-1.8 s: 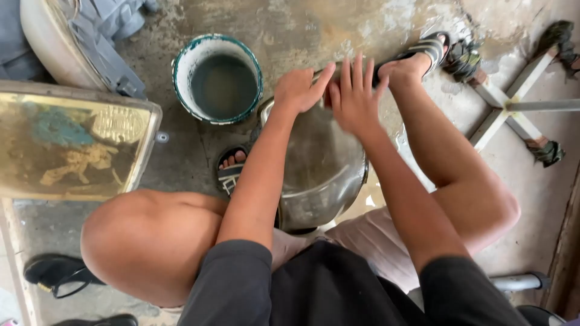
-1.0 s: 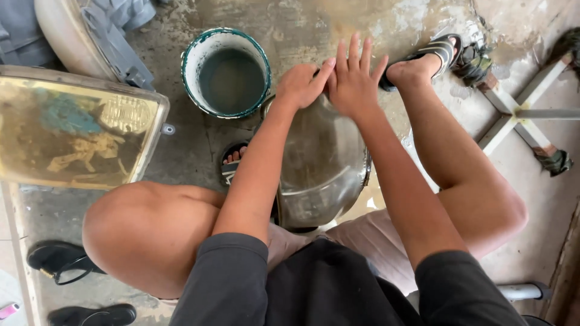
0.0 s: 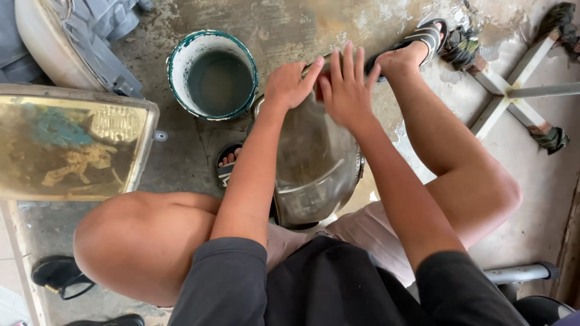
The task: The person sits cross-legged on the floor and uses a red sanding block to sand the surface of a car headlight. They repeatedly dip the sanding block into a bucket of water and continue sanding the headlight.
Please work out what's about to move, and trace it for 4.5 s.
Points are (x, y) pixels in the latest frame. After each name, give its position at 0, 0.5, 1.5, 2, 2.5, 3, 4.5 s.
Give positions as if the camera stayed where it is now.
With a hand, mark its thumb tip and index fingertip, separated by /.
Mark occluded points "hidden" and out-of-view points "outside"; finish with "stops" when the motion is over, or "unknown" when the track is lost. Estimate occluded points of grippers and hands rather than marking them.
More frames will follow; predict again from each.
red sanding block: (335, 91) (340, 121) (342, 120) (338, 118) (346, 125) (349, 133) (355, 121)
left hand: (321, 60)/(299, 86) (319, 59)/(298, 85) (319, 59)/(294, 83) (318, 62)/(294, 85) (317, 62)/(293, 82) (314, 64)/(291, 84) (315, 64)/(287, 84)
right hand: (323, 81)/(334, 53) (327, 114)/(336, 84) (330, 117)/(340, 87) (326, 113)/(336, 84) (335, 125)/(346, 96) (338, 132)/(352, 104) (346, 120)/(386, 96)

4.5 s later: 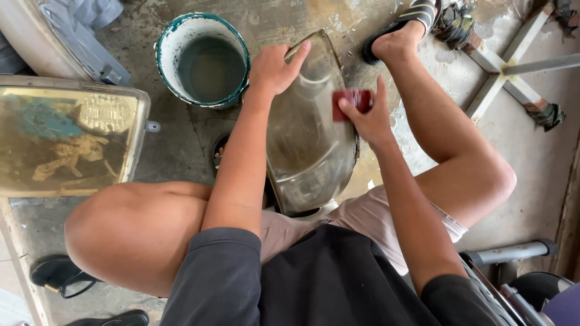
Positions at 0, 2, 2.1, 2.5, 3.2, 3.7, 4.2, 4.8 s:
red sanding block: (352, 104) (326, 33) (328, 44) (351, 128) (343, 109) (324, 47) (344, 140) (318, 59)
left hand: (309, 44)/(281, 67) (304, 47)/(283, 73) (305, 46)/(284, 73) (308, 45)/(283, 70) (305, 41)/(281, 67) (303, 40)/(281, 69) (303, 39)/(279, 67) (287, 59)/(286, 52)
right hand: (342, 102)/(382, 77) (366, 60)/(371, 23) (324, 37)/(370, 7) (343, 130)/(387, 100) (329, 113)/(376, 82) (306, 50)/(364, 12) (331, 148)/(378, 115) (303, 69)/(358, 28)

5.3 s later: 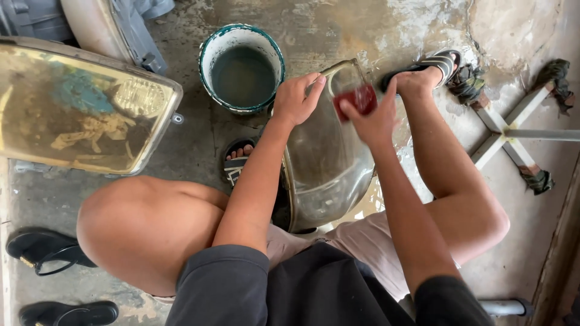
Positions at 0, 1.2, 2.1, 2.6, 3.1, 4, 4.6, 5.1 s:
red sanding block: (354, 102) (341, 111) (344, 145) (323, 163) (328, 121) (328, 136) (324, 116) (327, 95)
clear grayish car headlight: (328, 148) (323, 150) (318, 158) (323, 162) (335, 159) (331, 154) stops
left hand: (325, 81)/(320, 77) (314, 74)/(308, 93) (348, 159)/(355, 130) (335, 182)/(346, 161) (365, 139)/(348, 104) (367, 156)/(348, 115) (367, 133)/(342, 94) (368, 113)/(343, 80)
right hand: (339, 104)/(394, 78) (322, 121)/(379, 83) (340, 146)/(367, 114) (353, 114)/(358, 118) (372, 117)/(377, 125) (369, 116)/(370, 123) (370, 121)/(368, 125) (366, 120)/(364, 126)

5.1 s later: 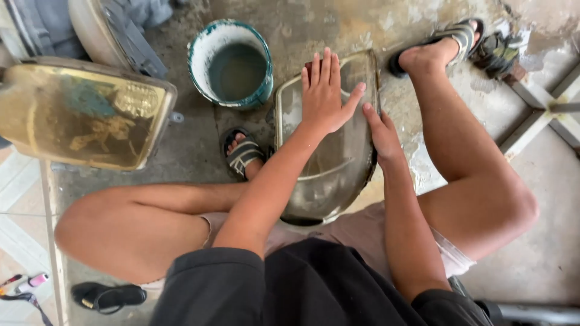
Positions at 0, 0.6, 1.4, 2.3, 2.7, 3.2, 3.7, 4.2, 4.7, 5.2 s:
red sanding block: (320, 77) (311, 74) (331, 125) (331, 123) (331, 123) (332, 121) (334, 139) (315, 96) (330, 125) (324, 84)
clear grayish car headlight: (326, 139) (325, 135) (326, 138) (326, 126) (326, 137) (326, 141) (327, 140) (325, 137) (328, 144) (327, 137)
left hand: (364, 92)/(336, 59) (353, 84)/(324, 51) (316, 90)/(313, 66) (248, 75)/(245, 82) (317, 98)/(323, 112) (345, 146)/(342, 106) (347, 145)/(341, 111) (334, 121)/(327, 91) (340, 131)/(338, 103) (341, 104)/(336, 75)
right hand: (363, 101)/(367, 108) (366, 102)/(380, 110) (363, 102)/(378, 98) (327, 124)/(370, 83) (328, 125)/(369, 84) (351, 107)/(369, 84) (373, 103)/(371, 85) (369, 105)/(369, 87) (383, 82)/(388, 93) (378, 91)/(370, 102)

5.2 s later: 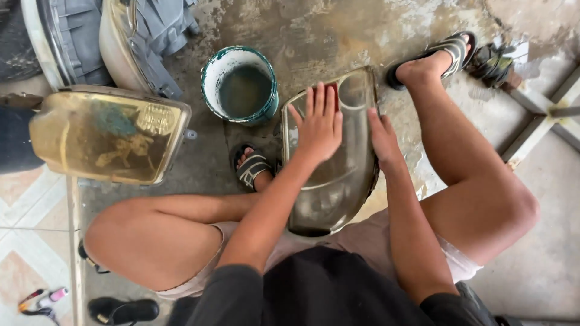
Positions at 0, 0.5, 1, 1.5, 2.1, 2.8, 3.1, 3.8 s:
red sanding block: (324, 103) (355, 123) (352, 89) (356, 125) (329, 127) (324, 110) (334, 113) (359, 162)
left hand: (341, 121)/(335, 95) (364, 131)/(365, 104) (366, 104)/(364, 77) (368, 136)/(373, 109) (343, 148)/(338, 120) (338, 123)/(334, 98) (347, 131)/(345, 105) (367, 167)/(374, 141)
right hand: (374, 107)/(369, 118) (398, 103)/(362, 118) (402, 108)/(365, 118) (412, 106)/(367, 121) (400, 106)/(370, 112) (373, 104)/(367, 119) (371, 103)/(373, 114) (412, 112)/(370, 122)

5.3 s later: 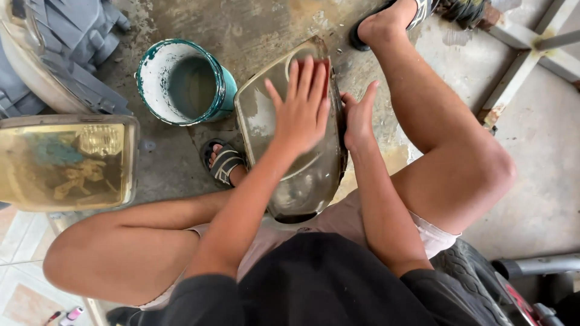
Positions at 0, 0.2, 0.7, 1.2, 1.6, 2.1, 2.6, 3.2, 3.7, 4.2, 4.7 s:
red sanding block: (311, 81) (324, 150) (321, 148) (296, 104) (308, 152) (303, 144) (302, 144) (312, 103) (324, 119) (324, 151) (318, 154)
left hand: (328, 98)/(323, 66) (332, 165)/(338, 138) (328, 158)/(327, 129) (314, 119)/(304, 90) (318, 160)/(316, 132) (315, 153)/(311, 125) (316, 157)/(312, 129) (329, 116)/(325, 83) (333, 131)/(338, 102) (333, 162)/(342, 137) (325, 162)/(330, 136)
right hand: (378, 81)/(335, 98) (378, 83)/(334, 96) (378, 82)/(334, 96) (373, 85)/(332, 99) (373, 81)/(334, 97) (370, 81)/(335, 98) (366, 81)/(331, 98) (371, 83)/(332, 98) (378, 88)/(336, 98) stops

